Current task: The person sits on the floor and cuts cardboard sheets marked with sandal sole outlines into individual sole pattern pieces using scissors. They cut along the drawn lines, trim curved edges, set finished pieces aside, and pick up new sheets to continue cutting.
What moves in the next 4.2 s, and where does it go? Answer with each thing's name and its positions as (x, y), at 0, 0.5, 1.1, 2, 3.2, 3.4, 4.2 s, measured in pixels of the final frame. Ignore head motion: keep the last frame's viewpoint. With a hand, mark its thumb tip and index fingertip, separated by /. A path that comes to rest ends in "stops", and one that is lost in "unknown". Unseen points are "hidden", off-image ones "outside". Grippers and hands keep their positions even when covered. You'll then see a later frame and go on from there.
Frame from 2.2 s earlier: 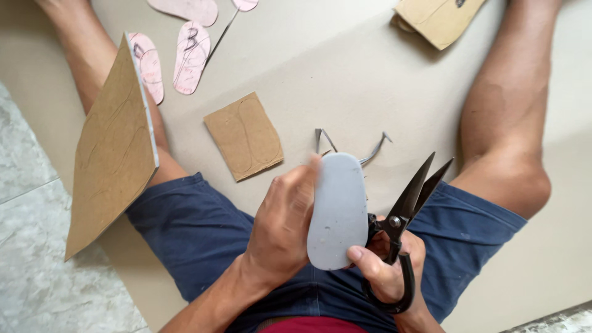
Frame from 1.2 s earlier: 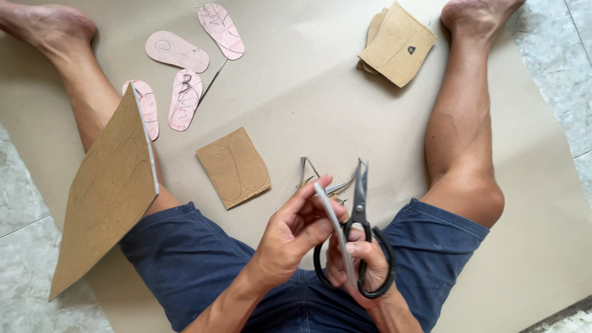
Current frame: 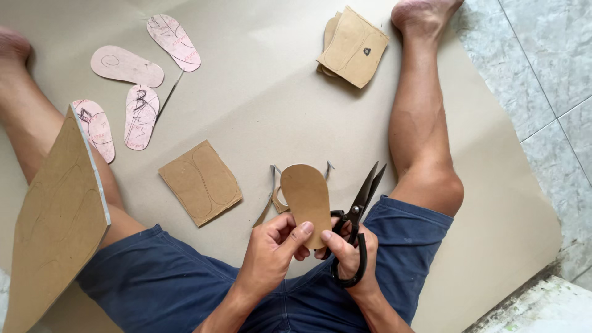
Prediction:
black scissors: (355, 215) (473, 156) (318, 162) (359, 190) (285, 232) (288, 229) (305, 228)
cut-out sole with grey backing: (306, 205) (420, 103) (343, 45) stops
small cardboard rectangle with two outlines: (201, 183) (201, 183) (201, 183) (282, 206) hidden hidden hidden
large angled cardboard sheet with outlines: (57, 222) (57, 222) (57, 222) (57, 222) (103, 202) (144, 184) (162, 182)
left hand: (308, 223)/(313, 228) (194, 194)/(178, 181) (201, 184)/(172, 181) (262, 213)/(267, 200) (212, 210)/(214, 198) (226, 216)/(237, 205) (222, 221)/(238, 210)
right hand: (328, 232)/(322, 225) (403, 152)/(402, 140) (305, 173)/(309, 178) (333, 208)/(334, 202) (290, 247)/(276, 235) (283, 249)/(273, 226) (302, 251)/(300, 243)

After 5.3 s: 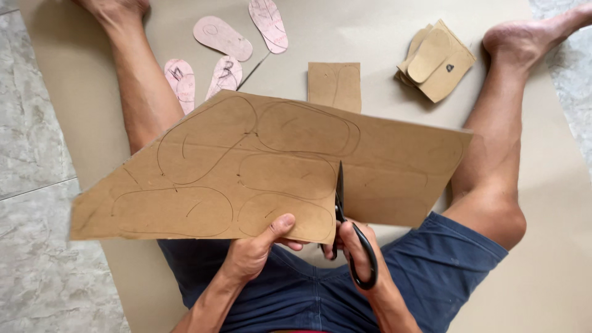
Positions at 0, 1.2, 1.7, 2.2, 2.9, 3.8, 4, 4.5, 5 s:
black scissors: (342, 220) (363, 210) (368, 192) (290, 181) (313, 177) (363, 226) (356, 224) (353, 239) (358, 246)
large angled cardboard sheet with outlines: (254, 171) (290, 184) (286, 192) (174, 213) (161, 204) stops
wavy-edged cardboard section: hidden hidden hidden (325, 158) (325, 158) (351, 115) (339, 107) (350, 119) (366, 137)
left hand: (284, 217)/(294, 210) (283, 231)/(301, 235) (283, 237)/(301, 239) (191, 255)/(198, 237) (281, 212)/(286, 209) (304, 182)/(311, 172) (311, 172)/(317, 168) (310, 180)/(316, 180) (316, 194)/(319, 200)
right hand: (348, 223)/(327, 241) (379, 216)/(332, 219) (372, 199)/(346, 215) (282, 183)/(282, 207) (300, 189)/(307, 186) (364, 245)/(340, 228) (361, 248)/(333, 222) (346, 265)/(333, 232) (345, 272)/(343, 252)

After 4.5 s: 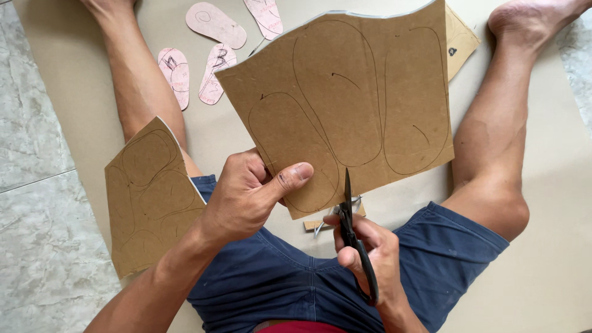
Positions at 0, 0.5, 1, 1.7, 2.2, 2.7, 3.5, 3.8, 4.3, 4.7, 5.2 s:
black scissors: (350, 229) (354, 236) (356, 238) (357, 241) (345, 237) (343, 241) (351, 249) (353, 250) (357, 239) (358, 215) (382, 174)
wavy-edged cardboard section: (344, 106) (359, 124) (373, 134) (371, 163) (365, 164) (363, 179) (371, 169) (365, 170) (374, 174) (379, 168) (293, 140)
left hand: (303, 169)/(310, 170) (308, 184)/(313, 189) (312, 189)/(316, 198) (298, 175)/(308, 177) (294, 182)/(301, 175) (301, 186)/(308, 190) (302, 188)/(308, 198) (304, 190)/(313, 195) (308, 191)/(320, 196) (319, 186)/(329, 197) (291, 136)/(302, 129)
right hand: (340, 255)/(330, 223) (339, 262)/(341, 242) (345, 267)/(351, 255) (353, 268)/(340, 261) (335, 259)/(333, 257) (333, 265)/(326, 259) (332, 252)/(339, 251) (335, 253)/(345, 259) (336, 242)/(336, 239) (342, 218)/(338, 217) (372, 188)/(358, 196)

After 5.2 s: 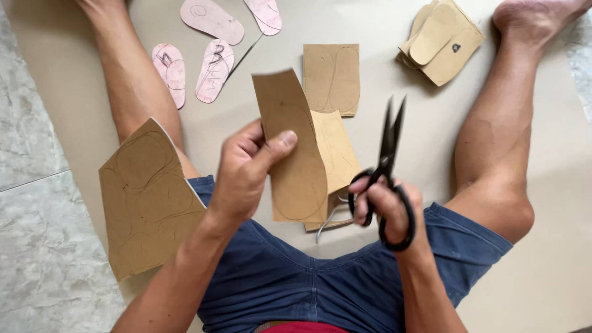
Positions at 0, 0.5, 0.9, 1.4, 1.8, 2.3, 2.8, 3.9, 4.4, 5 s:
black scissors: (383, 174) (361, 254) (360, 255) (358, 252) (354, 251) (351, 250) (351, 250) (354, 243) (355, 246) (353, 254)
cardboard piece with single sole outline: (292, 148) (322, 221) (323, 230) (321, 242) (314, 251) (300, 254) (289, 254) (286, 219) (280, 216) (270, 202)
left hand: (291, 137)/(302, 129) (318, 199)/(326, 193) (320, 206)/(329, 203) (322, 212)/(334, 211) (323, 220)/(330, 225) (319, 223)/(327, 230) (314, 224)/(307, 240) (316, 212)/(324, 218) (314, 215)/(321, 223) (313, 221)/(310, 236)
right hand: (373, 188)/(358, 196) (327, 251)/(331, 216) (330, 257)/(331, 237) (333, 253)/(330, 235) (335, 262)/(331, 231) (336, 267)/(329, 243) (338, 276)/(335, 258) (347, 269)/(334, 238) (352, 273)/(333, 238) (355, 284)/(339, 257)

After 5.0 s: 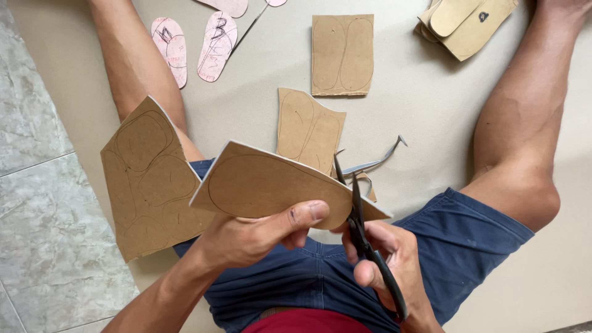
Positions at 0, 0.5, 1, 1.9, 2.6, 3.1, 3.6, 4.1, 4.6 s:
black scissors: (361, 240) (356, 238) (353, 238) (350, 236) (357, 248) (370, 259) (374, 253) (366, 253) (361, 249)
cardboard piece with single sole outline: (276, 187) (273, 176) (286, 155) (296, 165) (310, 193) (322, 211) (333, 230) (330, 245) (320, 257)
left hand: (320, 208)/(316, 222) (316, 208)/(304, 215) (302, 187)/(299, 190) (305, 184)/(304, 189) (315, 208)/(312, 222) (325, 221)/(327, 240) (325, 211)/(332, 216) (325, 218)/(330, 231) (324, 224)/(330, 237)
right hand: (363, 272)/(346, 243) (365, 284)/(337, 240) (355, 286)/(339, 257) (341, 267)/(334, 242) (336, 267)/(333, 242) (345, 271)/(343, 250) (355, 262)/(353, 246) (353, 269)/(363, 234) (345, 271)/(345, 240)

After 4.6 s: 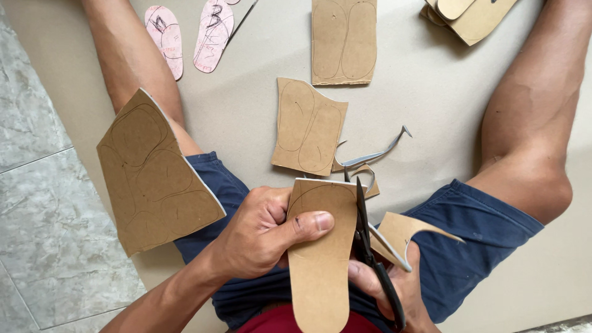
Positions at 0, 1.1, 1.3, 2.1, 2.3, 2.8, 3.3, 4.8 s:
black scissors: (364, 242) (361, 233) (361, 230) (361, 242) (358, 240) (356, 247) (354, 248) (374, 205)
cardboard piece with single sole outline: (321, 252) (287, 202) (293, 221) (281, 220) (275, 209) (277, 218) (280, 218) (357, 209)
left hand: (325, 218)/(331, 232) (323, 211)/(328, 204) (317, 204)/(335, 201) (313, 214)/(321, 214) (311, 210)/(320, 211) (309, 221)/(314, 228) (313, 228)/(318, 230) (340, 208)/(346, 177)
right hand: (347, 265)/(347, 234) (344, 263)/(345, 236) (351, 264)/(349, 224) (359, 279)/(340, 241) (358, 282)/(338, 249) (358, 286)/(344, 259) (360, 292)/(340, 257) (372, 220)/(344, 215)

